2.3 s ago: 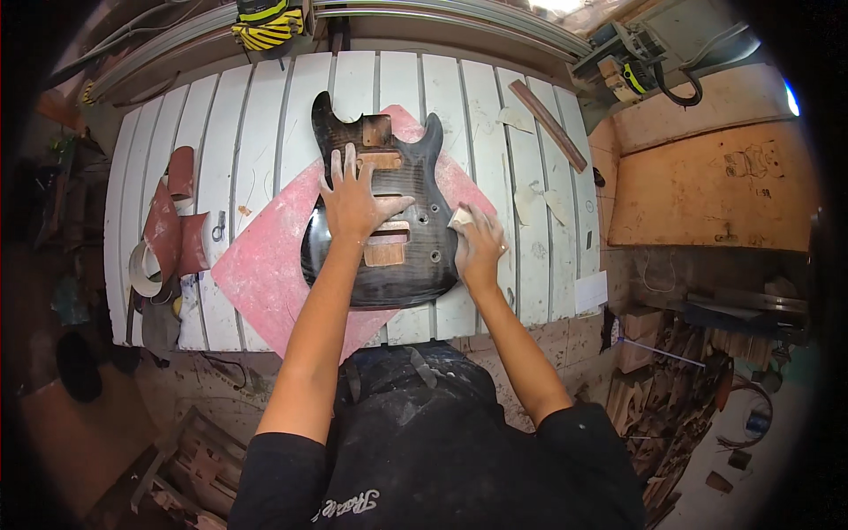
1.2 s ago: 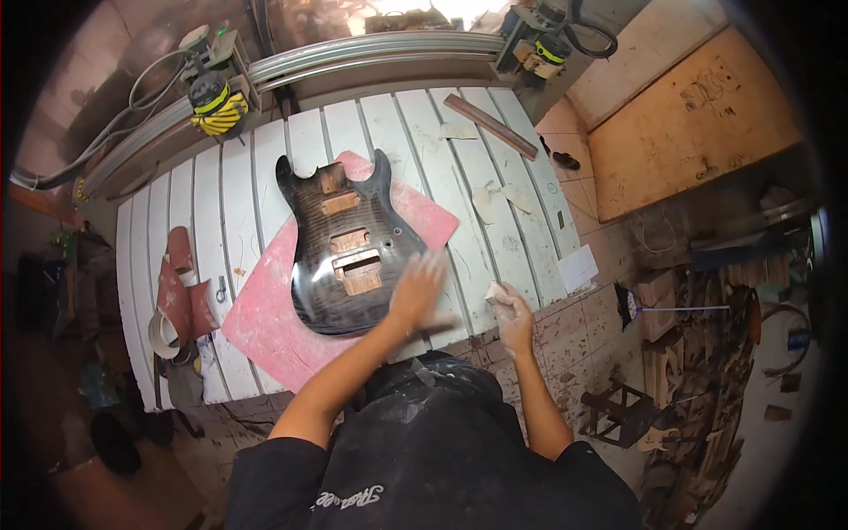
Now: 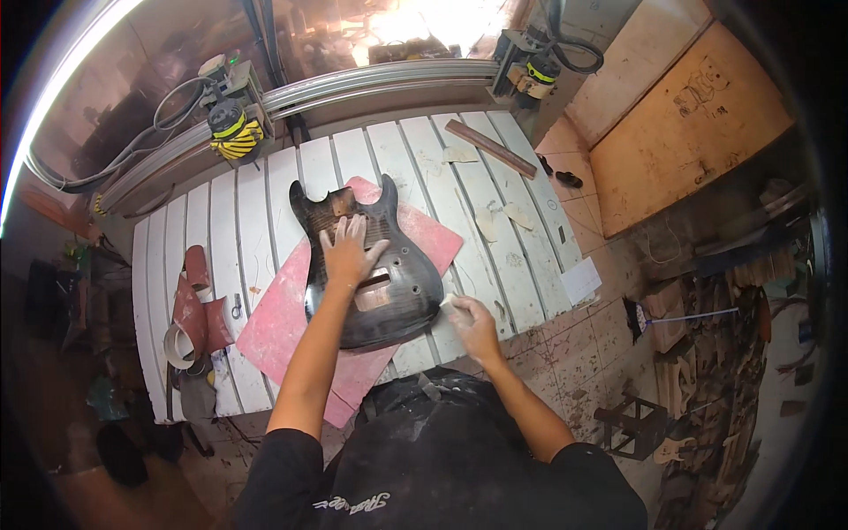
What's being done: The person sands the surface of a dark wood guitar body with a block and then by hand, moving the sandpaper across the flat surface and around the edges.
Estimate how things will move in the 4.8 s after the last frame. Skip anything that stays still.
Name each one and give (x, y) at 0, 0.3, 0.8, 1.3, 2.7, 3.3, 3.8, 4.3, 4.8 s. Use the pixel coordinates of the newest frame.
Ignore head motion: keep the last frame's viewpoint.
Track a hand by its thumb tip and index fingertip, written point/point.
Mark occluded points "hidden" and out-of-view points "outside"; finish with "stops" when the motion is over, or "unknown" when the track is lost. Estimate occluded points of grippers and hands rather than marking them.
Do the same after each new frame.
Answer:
small pale sanding block: (449, 305) (429, 291) (402, 253) (398, 231) (403, 210) (399, 226) (400, 231) (398, 207) (400, 206)
left hand: (389, 247)/(361, 219) (370, 254)/(341, 227) (371, 257)/(342, 230) stops
right hand: (452, 315)/(454, 300) (427, 303)/(426, 290) (400, 263)/(400, 252) (393, 241)/(397, 231) (406, 221)/(399, 214) (405, 237)/(398, 231) (402, 236)/(396, 233) (400, 217)/(396, 211) (399, 218)/(396, 212)

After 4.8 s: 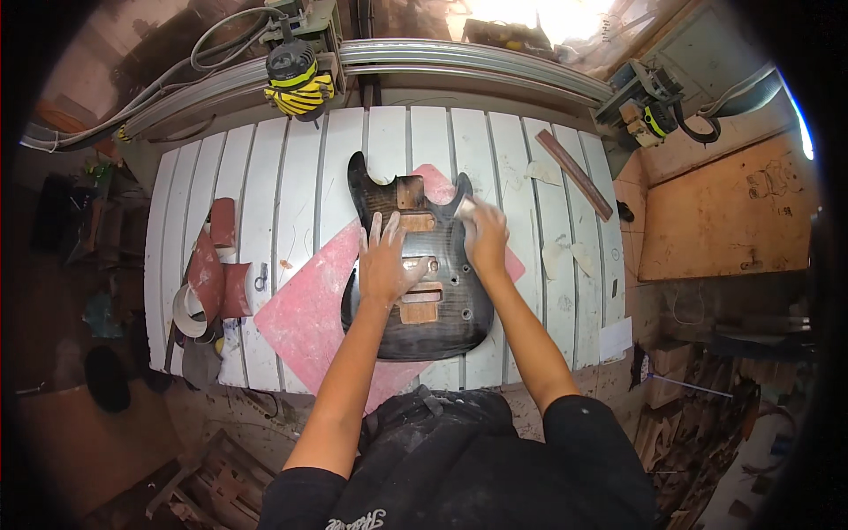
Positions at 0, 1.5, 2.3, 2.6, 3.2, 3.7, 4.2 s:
small pale sanding block: (466, 211) (451, 256) (458, 226) (461, 228) (458, 243) (470, 271) (468, 270)
right hand: (461, 224)/(460, 216) (454, 263)/(449, 256) (460, 245)/(455, 234) (461, 244)/(456, 235) (465, 261)/(458, 250) (472, 279)/(465, 272) (472, 277)/(465, 268)

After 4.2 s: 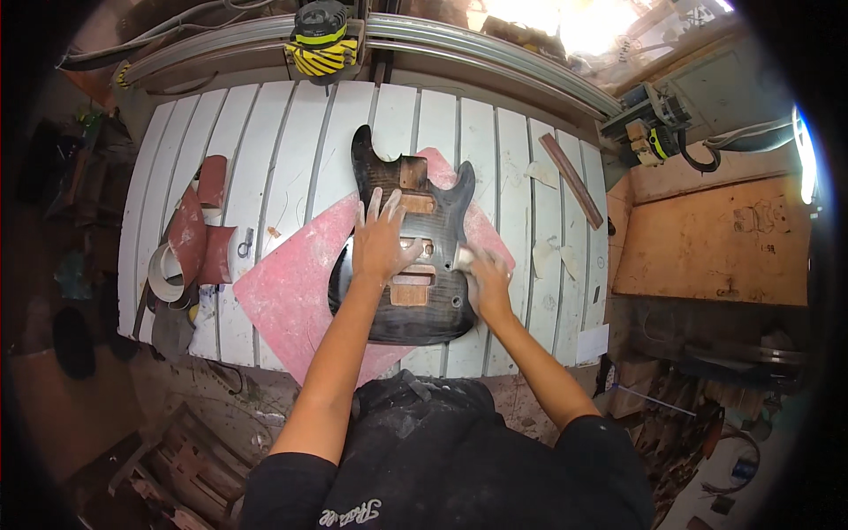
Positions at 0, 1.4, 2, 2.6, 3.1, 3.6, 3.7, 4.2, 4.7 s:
dark wood guitar body: (409, 249) (403, 248) (405, 245) (382, 248) stops
small pale sanding block: (464, 258) (470, 306) (502, 312) (427, 317) (418, 275) (411, 304) (407, 313) (421, 274) (425, 250)
dusty pink mat: (374, 268) (374, 268) (374, 268) (355, 265) stops
left hand: (418, 243)/(401, 207) (430, 233)/(415, 190) (438, 341)/(451, 290) (383, 304)/(378, 273) (361, 238)/(327, 206) stops
right hand: (466, 267)/(461, 257) (475, 318)/(469, 309) (499, 325)/(502, 312) (431, 322)/(433, 312) (415, 297)/(409, 286) (413, 314)/(407, 305) (411, 323)/(405, 313) (419, 290)/(415, 281) (417, 273)/(415, 266)

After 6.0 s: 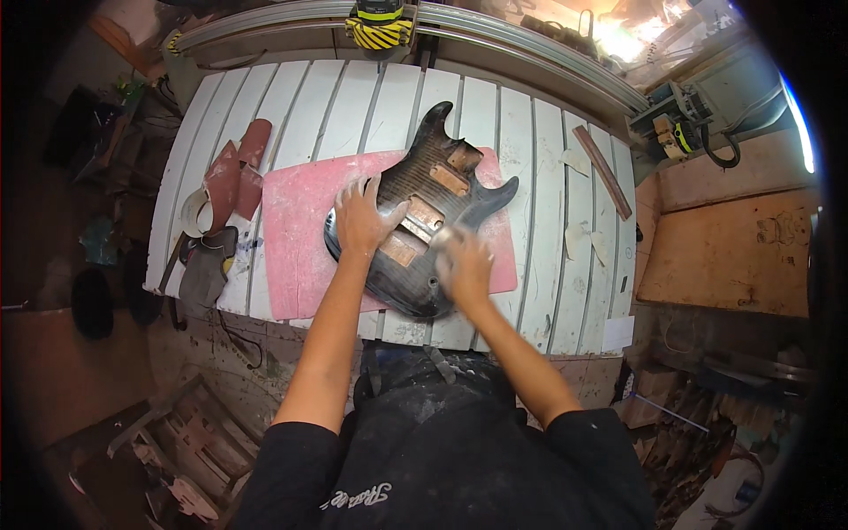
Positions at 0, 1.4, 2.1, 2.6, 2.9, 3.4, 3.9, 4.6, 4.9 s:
small pale sanding block: (443, 238) (443, 241) (444, 237) (425, 265) (456, 209) (439, 234) (462, 201) stops
right hand: (441, 261)/(438, 248) (445, 260)/(440, 247) (453, 242)/(448, 231) (433, 274)/(425, 265) (454, 232)/(451, 219) (444, 245)/(439, 233) (457, 224)/(453, 211) stops

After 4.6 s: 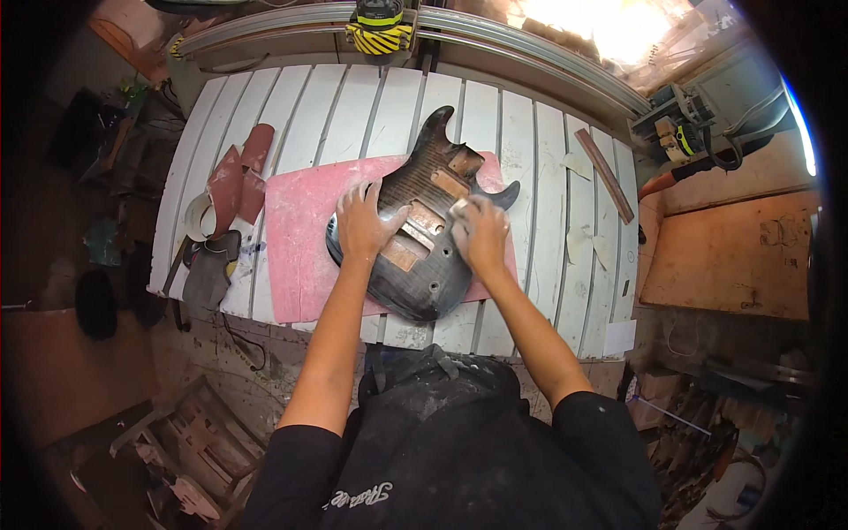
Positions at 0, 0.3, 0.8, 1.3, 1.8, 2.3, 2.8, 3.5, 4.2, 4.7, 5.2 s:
small pale sanding block: (460, 208) (463, 207) (459, 221) (450, 245) (450, 253) (458, 240) (477, 220) (428, 281) (456, 231) (427, 269) (427, 269)
right hand: (455, 231)/(450, 218) (457, 233)/(456, 219) (452, 248)/(447, 235) (452, 263)/(448, 251) (455, 259)/(452, 246) (465, 250)/(462, 239) (469, 244)/(468, 232) (435, 292)/(429, 281) (449, 256)/(446, 243) (435, 280)/(431, 267) (431, 281)/(426, 269)

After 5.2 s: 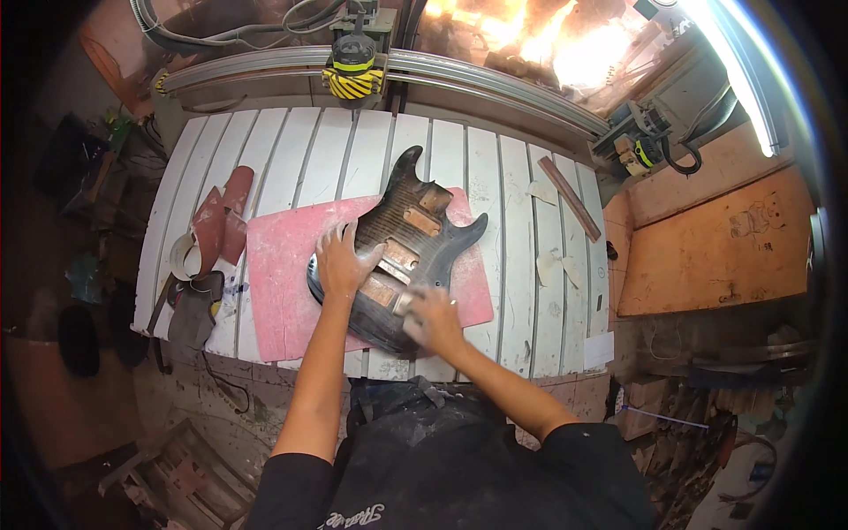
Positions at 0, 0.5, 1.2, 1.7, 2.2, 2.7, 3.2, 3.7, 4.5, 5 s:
small pale sanding block: (404, 303) (429, 262) (413, 298) (433, 268) (413, 296) (409, 312) (423, 277) (431, 267) (453, 234) (456, 220)
right hand: (410, 315)/(404, 304) (426, 287)/(423, 274) (420, 312)/(413, 300) (426, 294)/(424, 282) (415, 314)/(412, 304) (416, 319)/(411, 308) (422, 301)/(417, 291) (428, 292)/(425, 278) (443, 260)/(442, 247) (453, 237)/(455, 226)

